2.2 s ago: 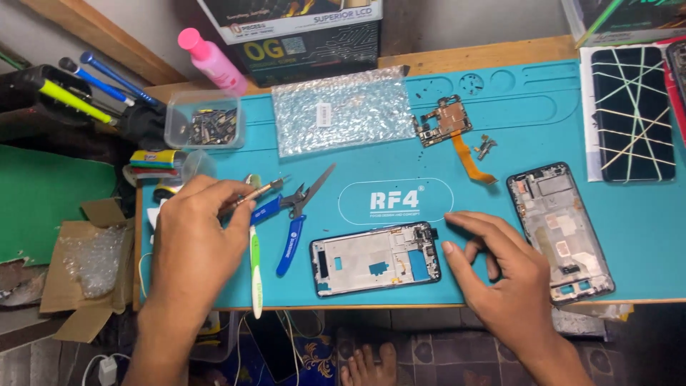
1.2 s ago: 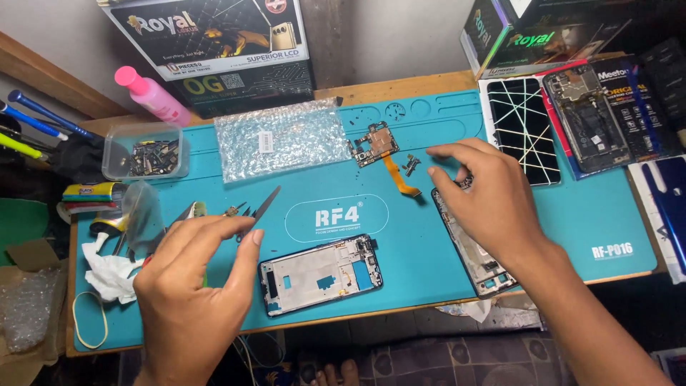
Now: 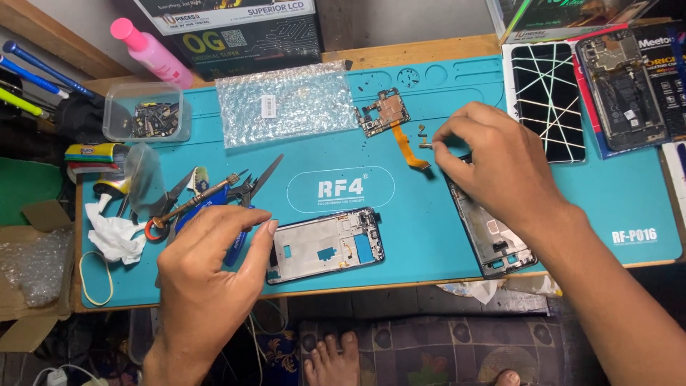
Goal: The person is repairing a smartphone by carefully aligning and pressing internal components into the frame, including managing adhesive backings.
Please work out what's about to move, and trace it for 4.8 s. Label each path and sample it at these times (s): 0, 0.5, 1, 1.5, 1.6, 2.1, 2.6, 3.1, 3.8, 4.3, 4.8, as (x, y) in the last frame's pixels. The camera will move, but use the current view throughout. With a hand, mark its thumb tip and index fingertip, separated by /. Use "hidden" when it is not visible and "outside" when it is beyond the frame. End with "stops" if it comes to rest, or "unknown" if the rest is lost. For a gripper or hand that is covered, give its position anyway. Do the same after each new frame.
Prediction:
small metal bracket strip: (426, 146) (426, 146) (426, 146) (426, 146) (426, 146) (426, 146) (426, 146) (426, 146) (426, 146) (426, 146) (455, 129)
tiny dark phone component: (433, 144) (437, 141) (406, 208) (377, 230) (375, 230) (375, 228) (377, 228) (382, 219) hidden hidden hidden
left hand: (263, 234)/(263, 219) (276, 235)/(275, 222) (336, 251)/(347, 228) (340, 258)/(362, 227) (340, 258)/(362, 227) (338, 258)/(362, 228) (339, 257)/(363, 226) (354, 243)/(372, 215) (361, 227)/(365, 208) (303, 234)/(302, 217) (314, 245)/(316, 226)
right hand: (442, 150)/(441, 145) (445, 145)/(450, 144) (419, 212)/(413, 201) (396, 250)/(383, 234) (394, 252)/(378, 234) (394, 252)/(377, 234) (396, 249)/(380, 232) (404, 242)/(394, 221) (420, 224)/(413, 209) (451, 154)/(454, 139) (471, 141)/(472, 134)

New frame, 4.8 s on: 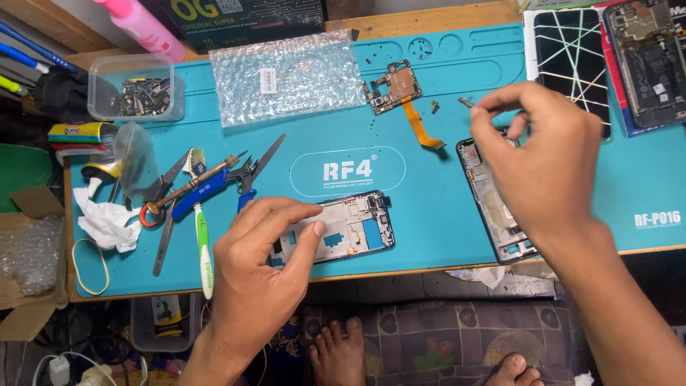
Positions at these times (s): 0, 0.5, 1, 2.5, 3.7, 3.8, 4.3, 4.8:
small metal bracket strip: (466, 103) (376, 227) (376, 232) (377, 231) (371, 228) (357, 230) (370, 225) (369, 226)
left hand: (314, 233)/(316, 212) (363, 245)/(365, 223) (361, 243)/(365, 230) (363, 240)/(366, 229) (359, 241)/(359, 226) stops
right hand: (478, 119)/(480, 112) (396, 233)/(389, 228) (399, 238)/(391, 221) (394, 237)/(388, 215) (392, 231)/(380, 225) (398, 225)/(391, 212) (405, 223)/(401, 213) (403, 232)/(386, 219)

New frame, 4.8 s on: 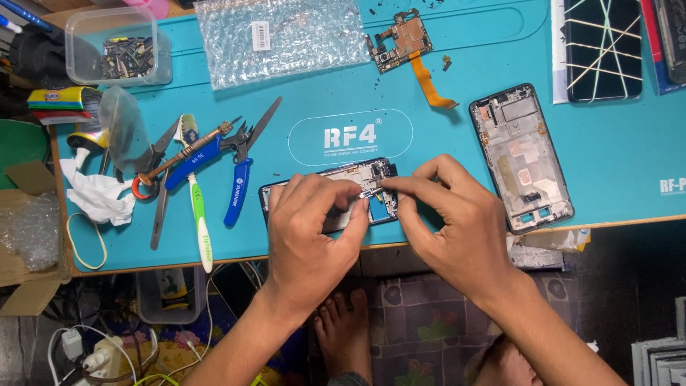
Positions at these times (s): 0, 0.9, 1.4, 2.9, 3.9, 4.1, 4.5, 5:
small metal bracket strip: (371, 192) (373, 187) (375, 186) (365, 183) (378, 180) stops
left hand: (360, 206)/(360, 195) (365, 201)/(364, 188) (367, 199)/(367, 184) (346, 186)/(351, 177) (364, 185)/(366, 179) stops
right hand: (408, 198)/(389, 184) (410, 191)/(399, 176) (412, 192)/(400, 178) (398, 209)/(378, 187) (405, 194)/(397, 176) (407, 195)/(397, 178) (406, 207)/(389, 193) (414, 200)/(396, 183)

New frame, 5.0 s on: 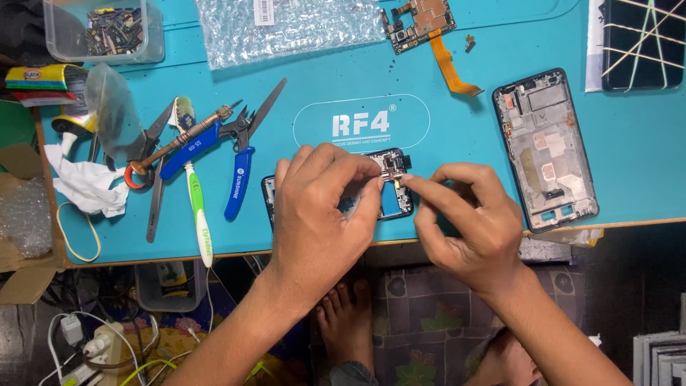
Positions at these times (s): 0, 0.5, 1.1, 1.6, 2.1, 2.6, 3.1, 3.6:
left hand: (371, 185)/(377, 175) (370, 186)/(376, 176) (371, 184)/(377, 177) (367, 186)/(375, 178) (378, 200)/(381, 186) (379, 202)/(384, 191) (374, 201)/(379, 190) (378, 196)/(379, 194)

